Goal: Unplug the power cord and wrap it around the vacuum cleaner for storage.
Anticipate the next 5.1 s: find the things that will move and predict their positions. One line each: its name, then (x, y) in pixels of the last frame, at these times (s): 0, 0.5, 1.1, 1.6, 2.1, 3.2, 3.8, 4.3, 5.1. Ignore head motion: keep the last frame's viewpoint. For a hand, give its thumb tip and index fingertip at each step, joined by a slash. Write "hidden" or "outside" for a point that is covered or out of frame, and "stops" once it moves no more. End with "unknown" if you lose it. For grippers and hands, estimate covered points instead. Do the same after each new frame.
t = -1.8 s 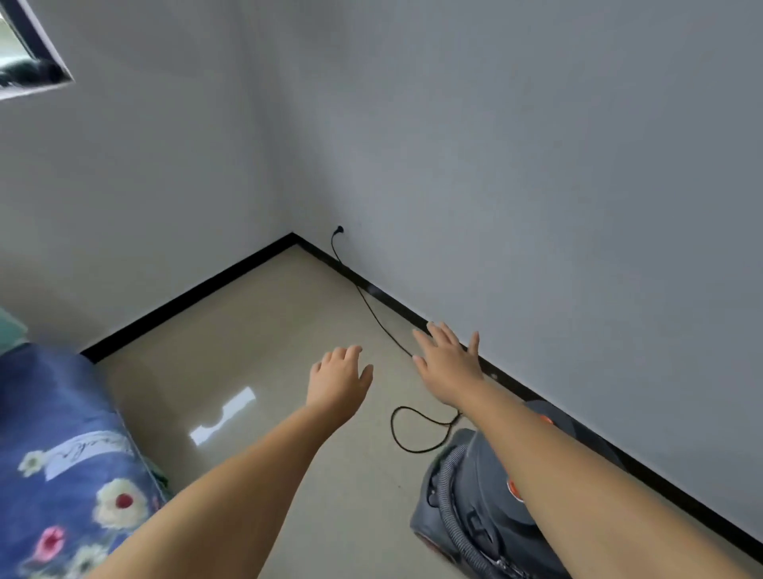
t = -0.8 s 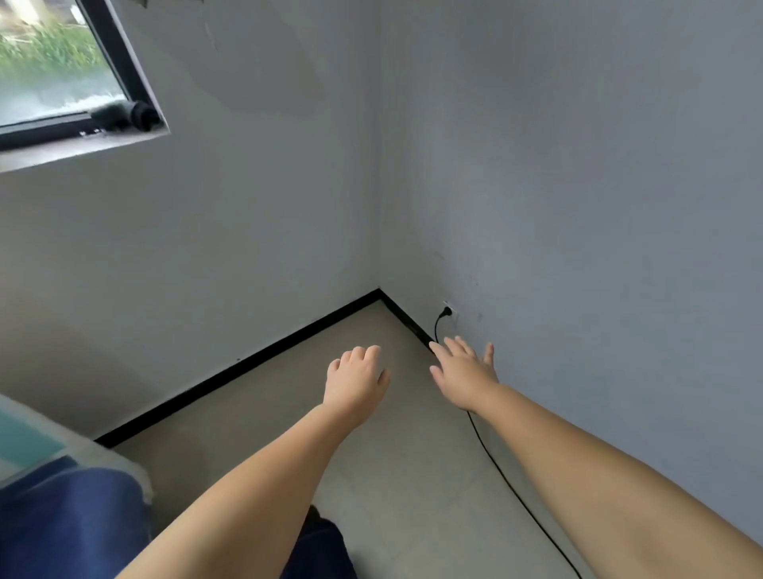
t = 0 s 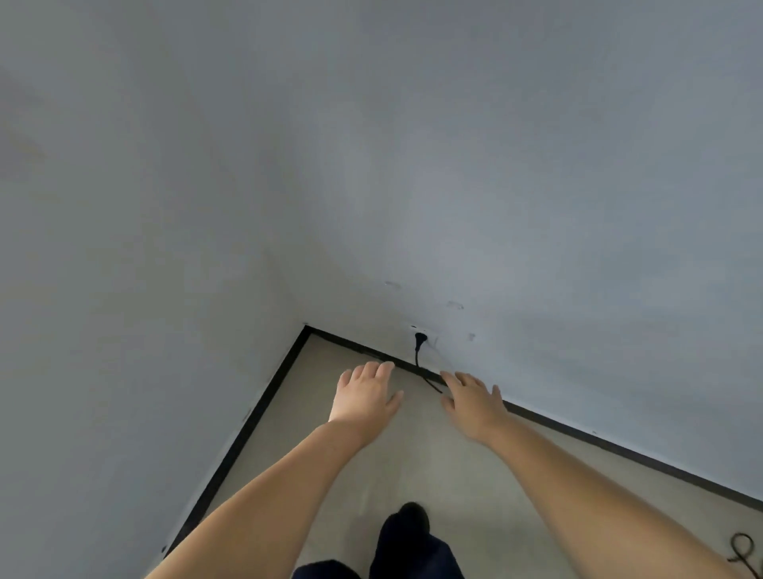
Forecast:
black power cord with plug: (417, 356) (417, 356) (420, 337) (429, 342) (510, 358) outside hidden hidden hidden
left hand: (398, 384)/(389, 356) (398, 352)/(406, 333) (413, 337)/(414, 323) (404, 343)/(414, 325) (482, 385)/(481, 391) (605, 478)/(571, 469) outside outside outside
right hand: (444, 392)/(441, 370) (422, 340)/(416, 352) (424, 333)/(413, 344) (430, 342)/(418, 352) (530, 343)/(509, 338) unknown

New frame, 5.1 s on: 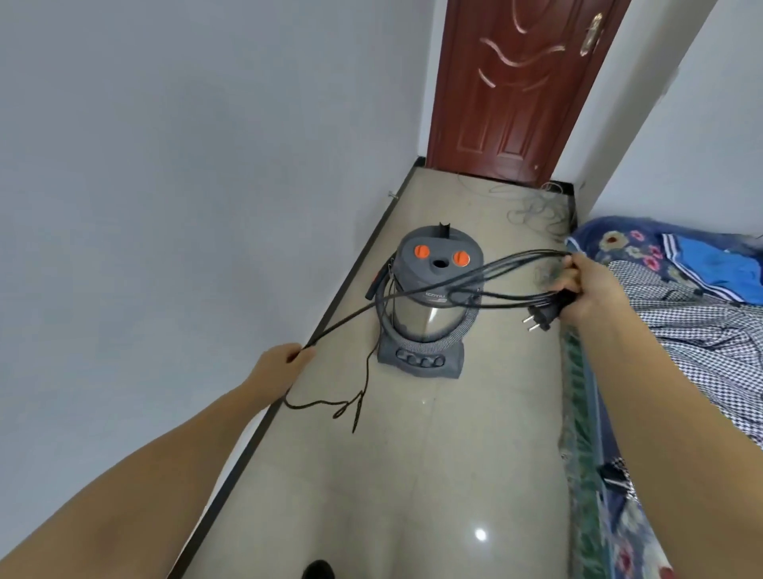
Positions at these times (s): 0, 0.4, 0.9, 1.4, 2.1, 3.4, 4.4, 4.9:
black power cord with plug: (495, 270) (489, 246) (478, 325) (507, 321) (481, 319) (423, 194) (435, 229) (457, 238)
gray vacuum cleaner with orange knobs: (429, 296) (429, 296) (429, 296) (429, 296) (429, 296) (429, 296) (437, 271) (442, 270)
left hand: (313, 348)/(296, 367) (417, 343)/(402, 345) (383, 312)/(351, 330) (386, 390)/(364, 402) (416, 302)/(396, 311) (420, 181)/(412, 173) (437, 239)/(443, 235) (444, 247)/(443, 248)
right hand: (568, 256)/(569, 262) (437, 274)/(436, 293) (485, 279)/(497, 299) (564, 259)/(549, 264) (469, 283)/(490, 301) (416, 172)/(419, 181) (442, 224)/(443, 230) (458, 231)/(462, 235)

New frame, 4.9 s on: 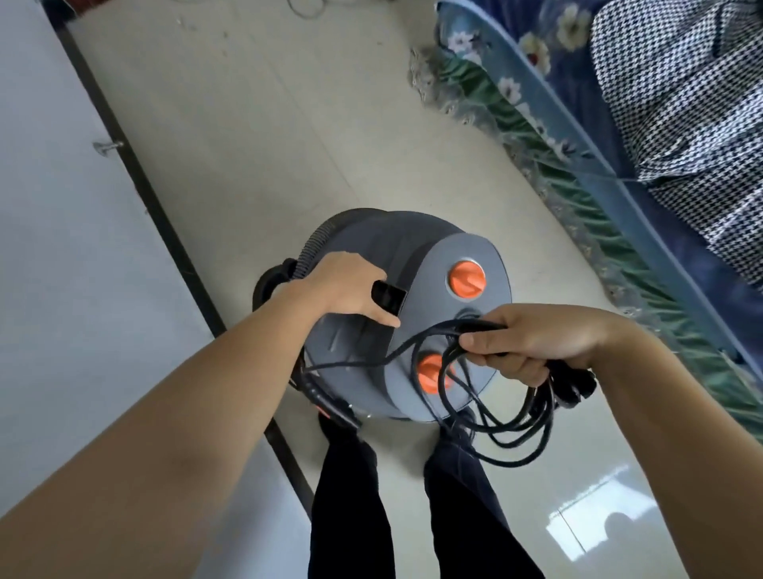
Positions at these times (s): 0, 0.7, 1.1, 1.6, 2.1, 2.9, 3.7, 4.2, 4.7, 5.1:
black power cord with plug: (495, 388) (622, 472) (670, 494) (598, 460) (602, 455) (573, 411) (514, 370) (386, 217) stops
gray vacuum cleaner with orange knobs: (399, 313) (498, 331) (535, 336) (535, 336) (535, 336) (535, 336) (515, 336) (474, 313) (408, 238) (363, 159)
left hand: (403, 324)/(375, 293) (541, 332)/(505, 351) (656, 472)/(658, 419) (601, 384)/(606, 391) (613, 380)/(591, 374) (502, 342)/(514, 318) (451, 303)/(444, 293) (473, 336)/(478, 294) (398, 240)/(386, 194) (354, 161)/(354, 125)
right hand: (455, 339)/(488, 356) (569, 427)/(601, 449) (646, 461)/(694, 469) (585, 436)/(580, 396) (573, 417)/(585, 429) (526, 365)/(554, 363) (565, 347)/(618, 301) (516, 318)/(565, 268) (446, 222)/(484, 174) (400, 139)/(429, 86)

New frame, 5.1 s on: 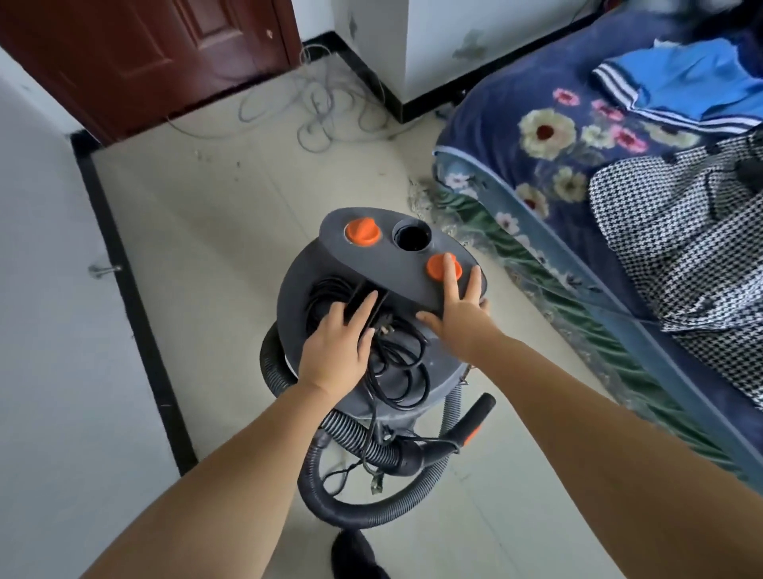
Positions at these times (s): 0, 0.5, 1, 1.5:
gray vacuum cleaner with orange knobs: (379, 332) (345, 223) (346, 95) (394, 16)
left hand: (369, 332)/(369, 294) (336, 236)/(335, 210) (336, 102)/(337, 81) (389, 25)/(395, 6)
right hand: (419, 308)/(448, 256) (383, 210)/(408, 165) (377, 87)/(403, 52) (425, 16)/outside

